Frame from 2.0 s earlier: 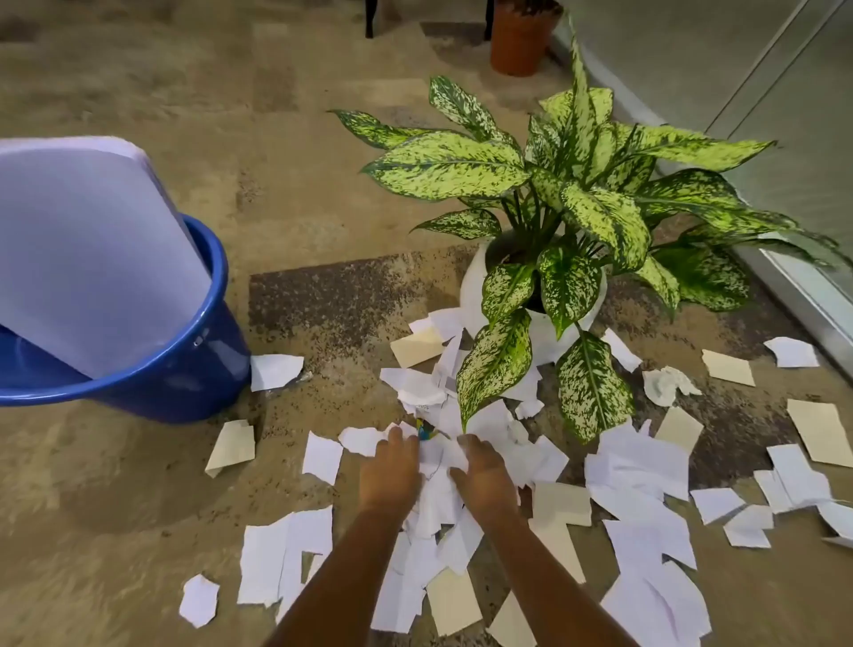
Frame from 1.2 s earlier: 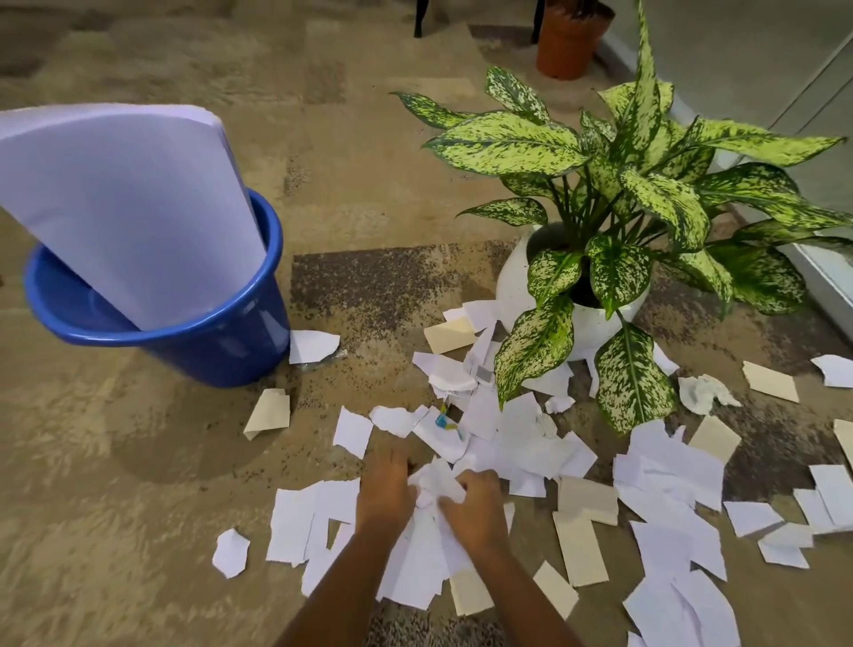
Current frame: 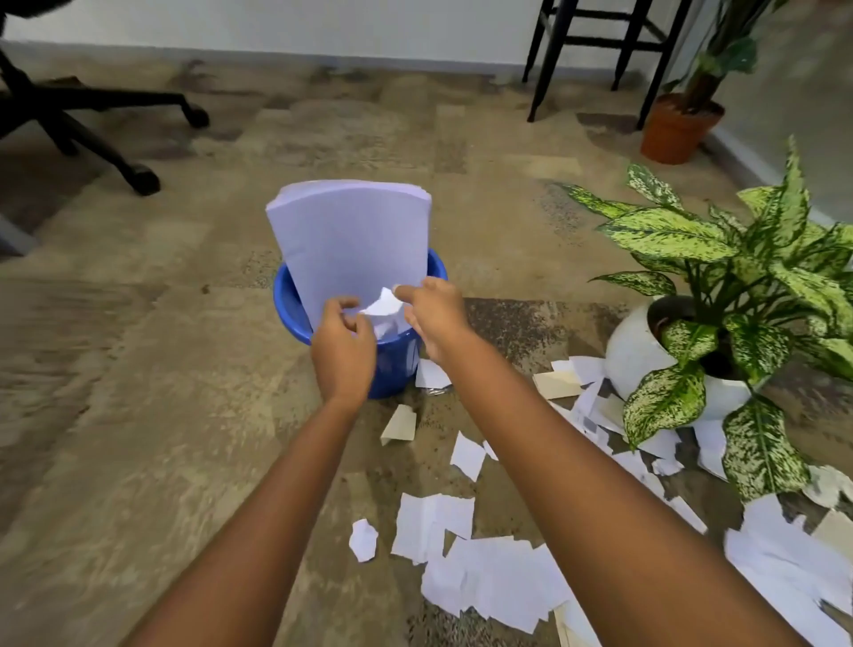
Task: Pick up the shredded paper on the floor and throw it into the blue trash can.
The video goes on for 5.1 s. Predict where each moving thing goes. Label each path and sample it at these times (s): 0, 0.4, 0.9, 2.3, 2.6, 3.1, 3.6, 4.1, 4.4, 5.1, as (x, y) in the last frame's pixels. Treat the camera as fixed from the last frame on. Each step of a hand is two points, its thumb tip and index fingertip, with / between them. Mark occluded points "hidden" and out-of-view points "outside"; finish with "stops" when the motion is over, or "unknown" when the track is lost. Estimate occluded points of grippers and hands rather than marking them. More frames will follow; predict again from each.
small white paper scrap: (363, 540) hidden hidden hidden (442, 440) hidden hidden hidden hidden hidden
torn white paper scraps: (450, 516) (450, 516) (448, 517) (486, 499) (472, 434) (421, 287) hidden hidden hidden hidden
folded beige paper scrap: (400, 424) (400, 424) (400, 424) (400, 424) (400, 424) (400, 424) (406, 430) (412, 437) (428, 471) (418, 445)
rectangular white paper scrap: (411, 527) (411, 527) (411, 527) (411, 527) (411, 527) (411, 527) (411, 527) (411, 527) (437, 520) (420, 479)
left hand: (352, 314)/(354, 301) (387, 521)/(376, 489) (369, 539)/(375, 519) (412, 513)/(401, 477) (431, 435)/(442, 420) (380, 297)/(365, 280) (423, 412)/(433, 380) (420, 446)/(419, 433) (452, 533)/(432, 473) (411, 456)/(399, 418)
right hand: (394, 296)/(394, 290) (445, 462)/(448, 451) (449, 515)/(450, 496) (492, 497)/(493, 488) (477, 434)/(475, 434) (430, 300)/(430, 286) (447, 400)/(450, 384) (467, 469)/(466, 437) (447, 483)/(470, 427) (440, 477)/(467, 430)

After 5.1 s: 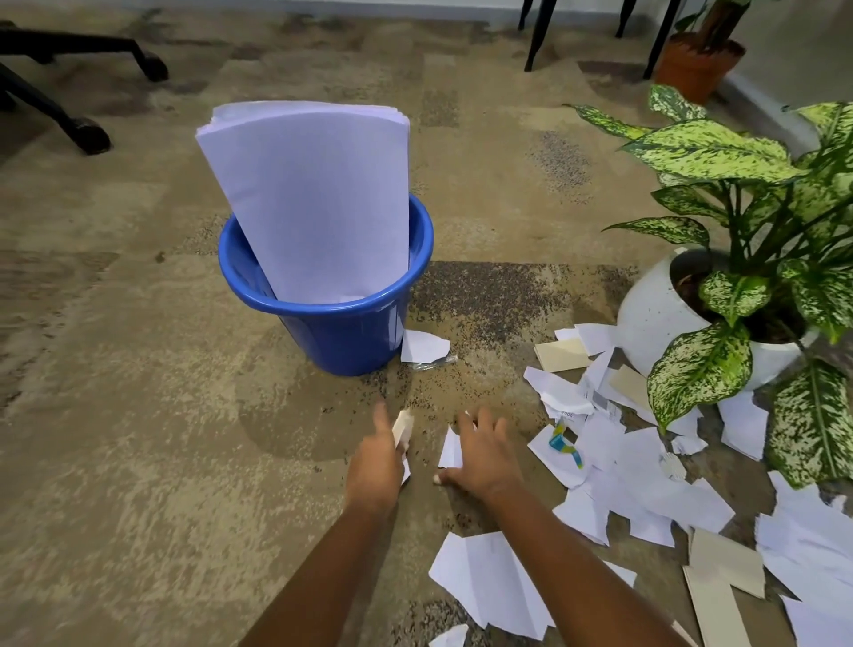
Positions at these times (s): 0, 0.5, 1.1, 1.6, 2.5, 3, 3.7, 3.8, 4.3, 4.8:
folded beige paper scrap: (403, 428) (437, 374) (438, 354) (447, 380) hidden hidden hidden hidden hidden hidden
square white paper scrap: (450, 450) (455, 416) (449, 376) (464, 388) (392, 238) hidden hidden hidden hidden hidden
bunch of flat white paper pieces: (488, 580) (488, 580) (488, 580) (488, 580) (488, 580) (488, 580) (519, 577) (519, 578) (536, 543) (586, 586)
left hand: (395, 440)/(382, 398) (430, 379)/(429, 366) (434, 355)/(430, 323) (443, 381)/(439, 376) (365, 249)/(329, 238) (374, 297)/(339, 232) (504, 596)/(489, 511) (503, 595)/(484, 514) (518, 546)/(490, 519) (582, 596)/(544, 544)
right hand: (430, 463)/(460, 409) (463, 404)/(452, 381) (438, 389)/(451, 351) (458, 381)/(464, 387) (389, 217)/(389, 215) (395, 247)/(402, 192) (525, 596)/(541, 505) (533, 597)/(547, 513) (579, 534)/(590, 516) (627, 559)/(639, 548)

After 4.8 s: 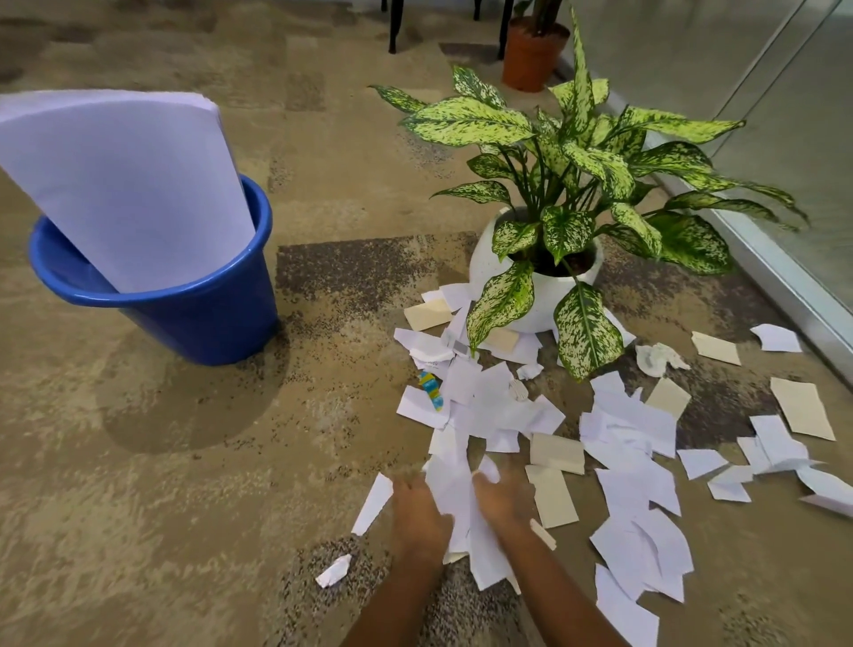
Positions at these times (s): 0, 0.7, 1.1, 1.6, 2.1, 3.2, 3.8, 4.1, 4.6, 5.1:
bunch of flat white paper pieces: (456, 500) (397, 465) (401, 458) (408, 463) (383, 460) (160, 271) hidden hidden hidden hidden
beige paper card: (452, 539) (452, 539) (452, 539) (452, 539) (452, 539) (452, 539) (452, 539) (452, 539) (454, 540) (478, 501)
left hand: (446, 506)/(418, 474) (400, 452)/(371, 461) (396, 472)/(365, 455) (389, 487)/(372, 475) (372, 468)/(351, 450) (83, 206)/(119, 206) (343, 454)/(339, 406) (353, 571)/(355, 503) (384, 514)/(403, 513) (482, 491)/(483, 486)
right hand: (480, 469)/(494, 460) (453, 440)/(459, 438) (418, 459)/(431, 411) (437, 447)/(443, 428) (421, 451)/(415, 442) (153, 195)/(170, 200) (359, 415)/(364, 402) (407, 490)/(406, 468) (448, 533)/(478, 496) (503, 463)/(489, 455)

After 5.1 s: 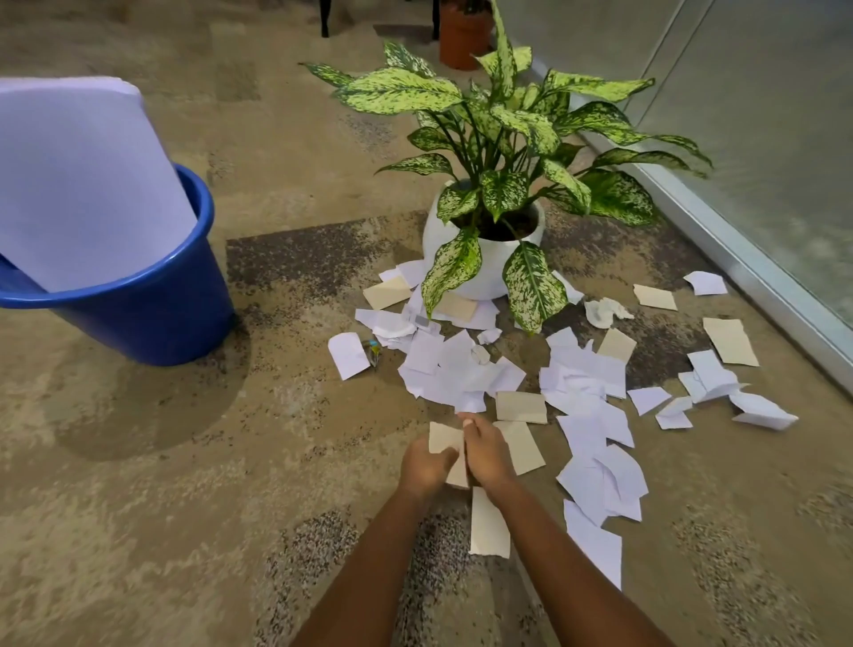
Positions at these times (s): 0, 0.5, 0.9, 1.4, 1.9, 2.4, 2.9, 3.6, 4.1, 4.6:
beige paper card: (448, 454) (441, 469) (446, 453) (444, 400) (437, 400) (419, 410) (332, 392) hidden hidden hidden
beige paper card: (488, 524) (491, 518) (518, 444) (512, 411) (502, 390) (484, 376) (368, 372) (73, 179) hidden hidden
beige paper card: (521, 447) (521, 447) (512, 438) (505, 416) (497, 399) (482, 383) (377, 379) hidden hidden hidden
beige paper card: (521, 407) (521, 407) (521, 407) (506, 409) (497, 397) (482, 381) (378, 379) hidden hidden hidden
left hand: (454, 449)/(455, 445) (443, 467)/(431, 451) (441, 453)/(431, 437) (431, 405)/(431, 380) (434, 398)/(428, 374) (412, 398)/(413, 386) (331, 381)/(337, 368) (9, 173)/(30, 197) (265, 340)/(269, 319) (498, 498)/(496, 480)
right hand: (470, 421)/(458, 417) (473, 506)/(499, 485) (507, 443)/(529, 426) (506, 422)/(519, 380) (499, 405)/(506, 388) (476, 399)/(490, 384) (359, 386)/(371, 360) (74, 165)/(99, 174) (333, 350)/(319, 348) (575, 517)/(593, 509)

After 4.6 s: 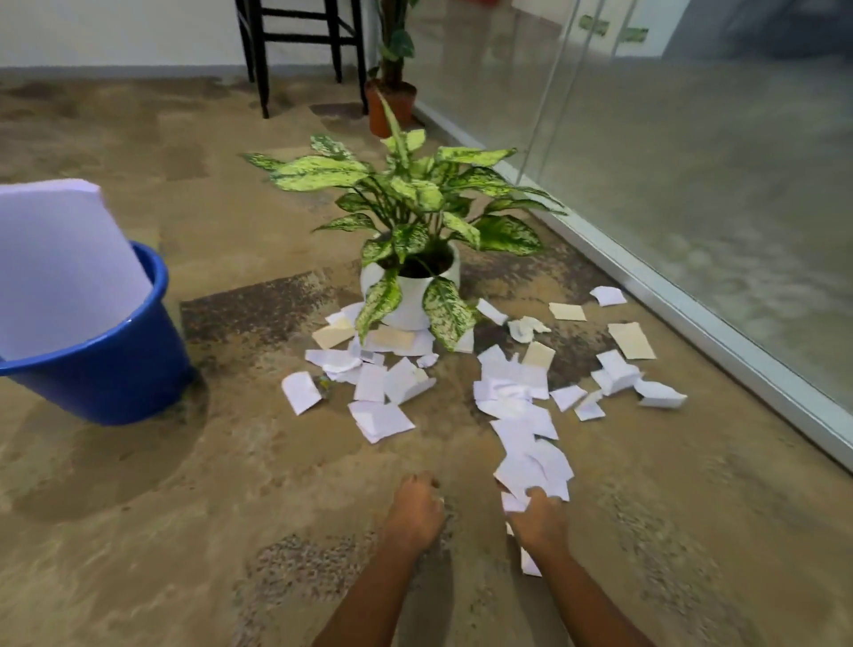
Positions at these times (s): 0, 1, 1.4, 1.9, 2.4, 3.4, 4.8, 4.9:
bunch of large white paper scraps: (530, 496) (523, 499) (520, 464) (516, 456) (489, 438) (377, 396) hidden hidden
left hand: (437, 494)/(437, 481) (505, 478)/(510, 494) (479, 439)/(473, 444) (510, 458)/(507, 450) (452, 435)/(428, 425) (374, 400)/(357, 389) (306, 427)/(284, 407) (314, 423)/(294, 402)
right hand: (508, 503)/(525, 495) (525, 475)/(531, 472) (561, 448)/(559, 448) (521, 455)/(538, 448) (524, 430)/(545, 401) (399, 394)/(399, 391) (368, 444)/(378, 401) (375, 431)/(375, 402)

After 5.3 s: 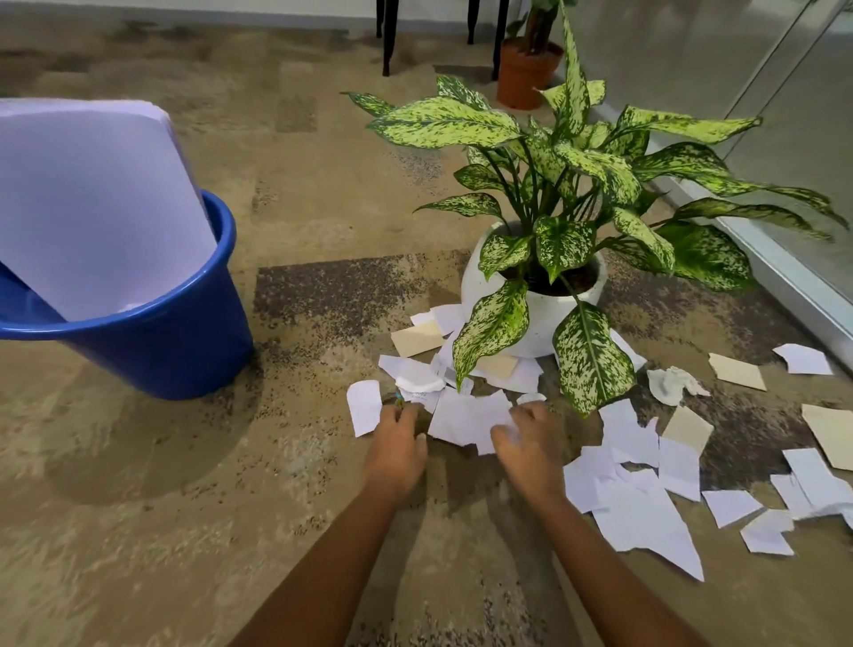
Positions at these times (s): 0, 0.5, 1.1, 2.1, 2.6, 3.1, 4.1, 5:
bunch of white paper pieces: (471, 419) (474, 422) (498, 416) (416, 432) (319, 359) (137, 245) (147, 293) (147, 293)
rounded white paper scrap: (364, 407) (364, 407) (365, 404) (367, 404) (283, 351) hidden hidden hidden
cluster of torn white paper: (413, 375) (413, 375) (413, 375) (413, 375) (413, 375) (413, 375) (414, 378) (431, 387)
white and beige paper scraps: hidden hidden hidden (489, 407) (489, 407) (489, 407) (473, 406) (505, 371)
left hand: (420, 428)/(415, 400) (456, 428)/(435, 394) (426, 399)/(408, 401) (363, 440)/(373, 412) (289, 367)/(290, 361) (37, 196)/(76, 241) (417, 419)/(412, 367) (414, 361)/(406, 378)
right hand: (499, 425)/(509, 416) (485, 437)/(500, 440) (503, 404)/(520, 402) (428, 414)/(439, 407) (313, 384)/(329, 361) (149, 312)/(188, 275) (455, 414)/(471, 387) (508, 373)/(519, 364)

